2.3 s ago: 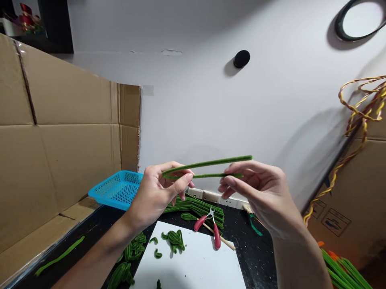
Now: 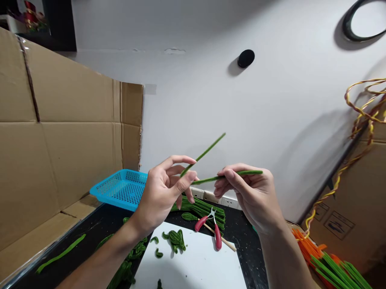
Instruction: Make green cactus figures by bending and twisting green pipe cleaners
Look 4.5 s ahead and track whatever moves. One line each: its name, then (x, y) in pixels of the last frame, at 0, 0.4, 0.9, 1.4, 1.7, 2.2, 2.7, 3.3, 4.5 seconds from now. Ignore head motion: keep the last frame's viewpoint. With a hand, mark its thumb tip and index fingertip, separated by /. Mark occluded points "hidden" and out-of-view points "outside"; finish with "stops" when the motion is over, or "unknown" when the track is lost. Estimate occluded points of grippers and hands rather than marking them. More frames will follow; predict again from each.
green pipe cleaner: (202, 181) (208, 178) (214, 161) (222, 168) (221, 166) (219, 167) (225, 175) (223, 179) (229, 172)
left hand: (200, 171)/(195, 163) (201, 182)/(198, 170) (194, 176)/(199, 161) (197, 177)/(204, 173) (196, 177)/(202, 178) (195, 181)/(190, 196) (200, 192)/(193, 204) (194, 194)/(188, 207) (204, 201)/(217, 180)
right hand: (223, 172)/(218, 177) (227, 167)/(223, 173) (227, 164)/(220, 163) (230, 168)/(228, 166) (233, 169)/(233, 172) (230, 166)/(232, 174) (239, 164)/(241, 177) (241, 164)/(241, 180) (247, 158)/(242, 172)

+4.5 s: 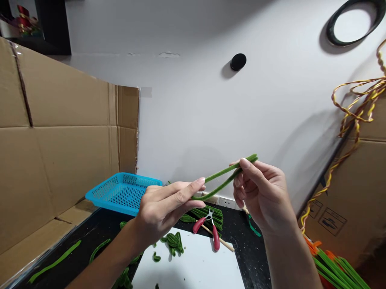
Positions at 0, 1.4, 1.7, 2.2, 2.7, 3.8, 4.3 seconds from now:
left hand: (199, 201)/(210, 180) (191, 186)/(195, 174) (195, 189)/(195, 173) (197, 185)/(192, 176) (199, 189)/(197, 176) (188, 180)/(191, 170) (189, 179)/(190, 169)
right hand: (239, 159)/(235, 172) (242, 159)/(232, 165) (239, 159)/(229, 172) (230, 161)/(218, 163) (226, 162)/(218, 183) (231, 161)/(209, 167) (241, 160)/(211, 163)

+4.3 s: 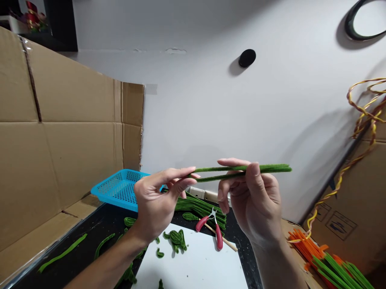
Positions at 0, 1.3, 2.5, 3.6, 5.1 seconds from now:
green pipe cleaner: (235, 170) (235, 171) (231, 176) (229, 175) (229, 172)
left hand: (196, 177)/(197, 167) (195, 181)/(195, 175) (187, 181)/(198, 183) (190, 178)/(196, 182) (200, 182)/(200, 174)
right hand: (252, 159)/(220, 162) (272, 157)/(243, 162) (273, 157)/(246, 163) (270, 157)/(244, 165) (256, 159)/(238, 165)

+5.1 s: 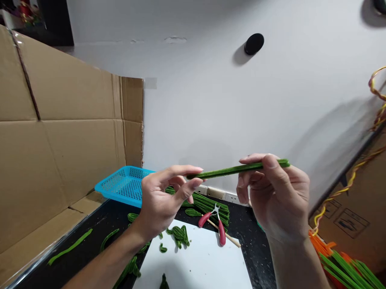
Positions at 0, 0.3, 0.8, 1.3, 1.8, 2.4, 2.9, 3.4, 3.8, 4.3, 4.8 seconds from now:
green pipe cleaner: (234, 169) (231, 165) (216, 177) (215, 179) (211, 176) (216, 175) (215, 175) (207, 178) (206, 177) (210, 174) (209, 171)
left hand: (202, 180)/(202, 172) (211, 186)/(211, 185) (211, 200)/(208, 208) (211, 185)/(211, 196) (207, 177)/(206, 189) (208, 191)/(204, 185) (208, 181)/(203, 176) (206, 172)/(195, 164) (206, 173)/(191, 163) (207, 177)/(200, 171) (204, 172)/(200, 172)
right hand: (264, 155)/(243, 162) (224, 165)/(222, 165) (204, 187)/(215, 197) (210, 190)/(211, 189) (209, 190)/(204, 174) (217, 170)/(211, 173) (212, 173)/(209, 174) (211, 175)/(210, 180) (213, 172)/(210, 180) (211, 172)/(207, 172) (212, 168)/(206, 171)

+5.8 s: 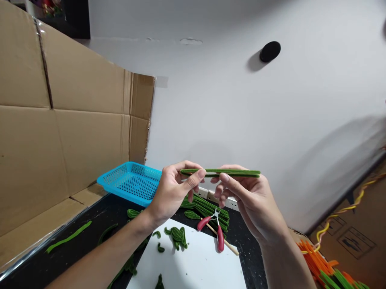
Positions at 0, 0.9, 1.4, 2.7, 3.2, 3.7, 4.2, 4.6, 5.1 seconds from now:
left hand: (210, 174)/(205, 175) (194, 159)/(193, 164) (195, 159)/(194, 167) (192, 157)/(192, 164) (212, 171)/(206, 173) (211, 173)/(210, 174) (210, 173)/(209, 172) (213, 181)/(214, 181) (212, 176)/(213, 185)
right hand: (219, 175)/(214, 175) (229, 169)/(226, 179) (232, 169)/(231, 174) (230, 170)/(230, 173) (229, 171)/(227, 175) (221, 175)/(220, 181) (223, 174)/(223, 180) (222, 178)/(225, 180) (225, 178)/(225, 177)

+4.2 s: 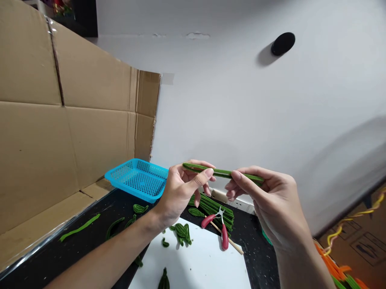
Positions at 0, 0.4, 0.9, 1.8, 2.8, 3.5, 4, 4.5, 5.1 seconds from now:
green pipe cleaner: (222, 173) (226, 176) (221, 175) (216, 173) (212, 177) (216, 184) (211, 177) (212, 176) (214, 182)
left hand: (217, 170)/(216, 169) (220, 179)/(221, 178) (220, 174)/(220, 183) (219, 176)/(215, 179) (218, 179)/(213, 186) (217, 187)/(217, 192) (209, 176)/(205, 185) (215, 175)/(208, 184) (217, 183)/(212, 190)
right hand: (231, 172)/(230, 178) (229, 176)/(232, 178) (233, 175)/(233, 175) (221, 174)/(220, 185) (211, 187)/(217, 201) (219, 194)/(230, 210) (223, 182)/(219, 188) (227, 184)/(213, 180) (225, 182)/(214, 186)

